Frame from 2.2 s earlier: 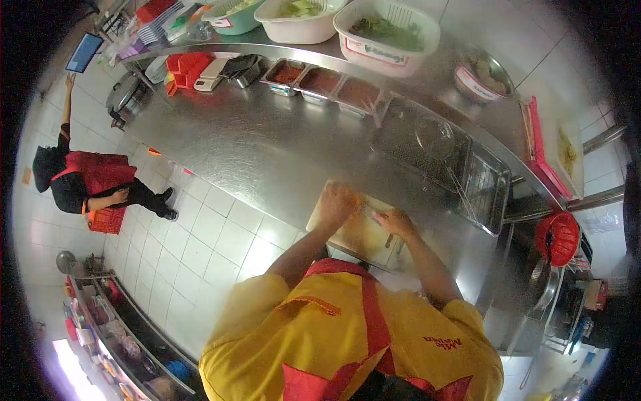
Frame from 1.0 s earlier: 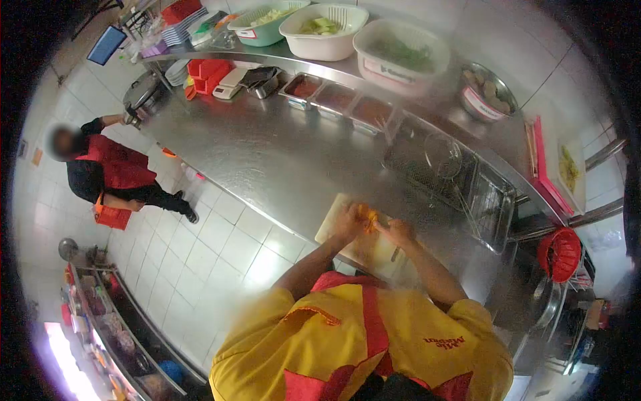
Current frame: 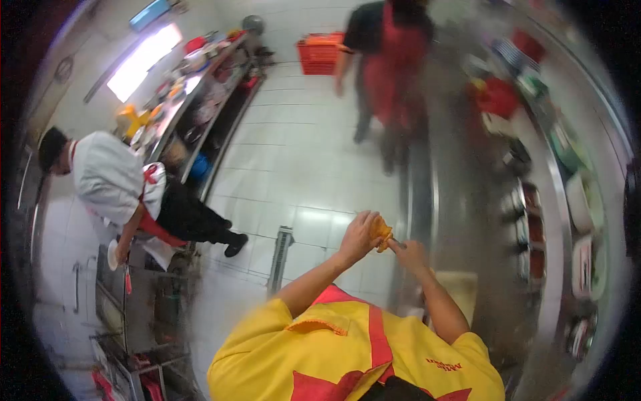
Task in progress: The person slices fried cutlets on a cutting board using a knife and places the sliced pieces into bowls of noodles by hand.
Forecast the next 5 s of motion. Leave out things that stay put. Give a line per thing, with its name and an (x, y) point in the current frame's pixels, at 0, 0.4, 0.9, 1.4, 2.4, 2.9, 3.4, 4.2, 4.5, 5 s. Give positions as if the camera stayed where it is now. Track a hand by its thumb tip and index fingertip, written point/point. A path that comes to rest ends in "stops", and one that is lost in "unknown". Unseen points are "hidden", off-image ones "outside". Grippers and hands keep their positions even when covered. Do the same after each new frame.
sliced fried cutlet: (380, 232) (274, 185) (232, 133) (211, 104) (196, 62) (172, 71) (172, 76) (174, 75) (174, 73) hidden
yellow-handled knife: (400, 245) (299, 189) (249, 130) (224, 100) (204, 58) (179, 68) (176, 73) (179, 61) stops
left hand: (381, 238)/(377, 213) (275, 187)/(262, 171) (235, 135)/(224, 129) (213, 102)/(202, 102) (197, 60)/(191, 61) (177, 68)/(168, 72) (174, 73)/(166, 77) (178, 73)/(170, 78) (178, 72)/(171, 75) (227, 89)/(232, 92)
right hand: (391, 242)/(404, 252) (288, 189)/(308, 194) (243, 131)/(258, 130) (219, 102)/(229, 101) (201, 59)/(207, 59) (176, 68)/(181, 67) (175, 74)/(179, 73) (179, 59)/(182, 59) (179, 64)/(181, 64) (178, 59)/(177, 63)

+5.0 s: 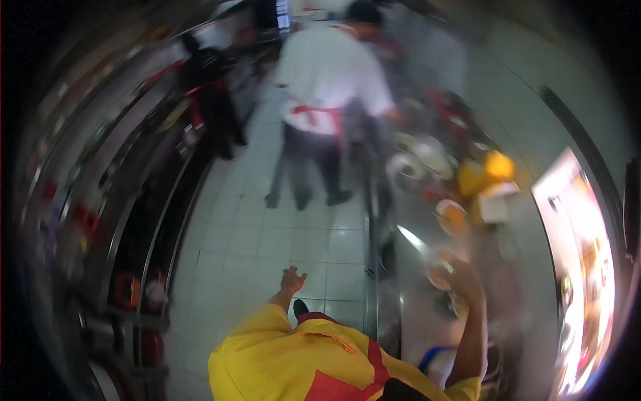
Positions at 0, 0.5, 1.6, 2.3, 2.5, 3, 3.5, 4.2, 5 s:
yellow-handled knife: (433, 257) (331, 250) (239, 162) (223, 152) (219, 148) (224, 139) (219, 144) (223, 161) (280, 145)
cream cutting board: hidden (169, 120) (169, 120) (169, 120) (169, 120) (170, 119) (173, 117) (181, 109) (265, 101)
left hand: (305, 276)/(294, 269) (222, 310)/(225, 317) (172, 159)/(168, 161) (172, 113)/(170, 113) (174, 114)/(173, 115) (173, 115)/(172, 116) (167, 113)/(167, 114) (175, 108)/(174, 109) (263, 103)/(264, 102)
right hand: (439, 267)/(447, 270) (329, 250)/(336, 253) (238, 162)/(239, 164) (223, 151)/(223, 153) (218, 148)/(219, 151) (223, 140)/(223, 141) (218, 144)/(217, 146) (221, 161)/(220, 163) (290, 140)/(287, 147)

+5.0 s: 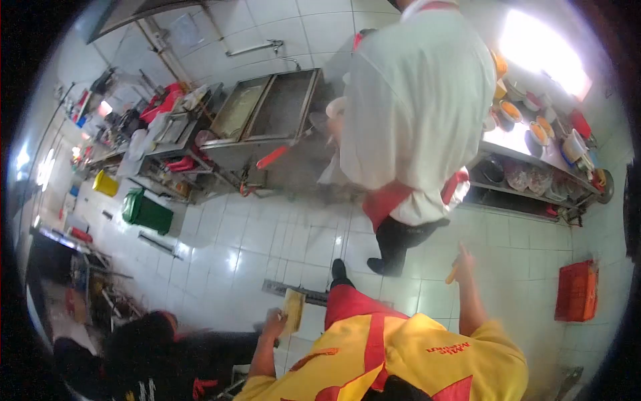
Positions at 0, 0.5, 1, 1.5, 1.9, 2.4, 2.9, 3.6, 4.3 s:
yellow-handled knife: (460, 263) (458, 240) hidden hidden hidden hidden hidden (413, 289) (387, 297)
cream cutting board: (291, 312) (291, 206) (300, 198) (300, 199) (299, 204) (300, 204) (300, 205) (303, 203) (288, 230)
left hand: (286, 316)/(280, 314) (285, 219)/(282, 218) (296, 209)/(291, 208) (298, 209)/(290, 211) (300, 210)/(294, 211) (297, 210)/(291, 212) (299, 211)/(296, 211) (301, 208)/(298, 209) (285, 234)/(279, 233)
right hand: (461, 245)/(461, 252) (471, 221)/(462, 227) (352, 145)/(343, 139) (338, 137)/(327, 137) (341, 140)/(329, 142) (365, 123)/(360, 121) (410, 207)/(411, 207) (429, 272)/(430, 279) (403, 283)/(401, 289)

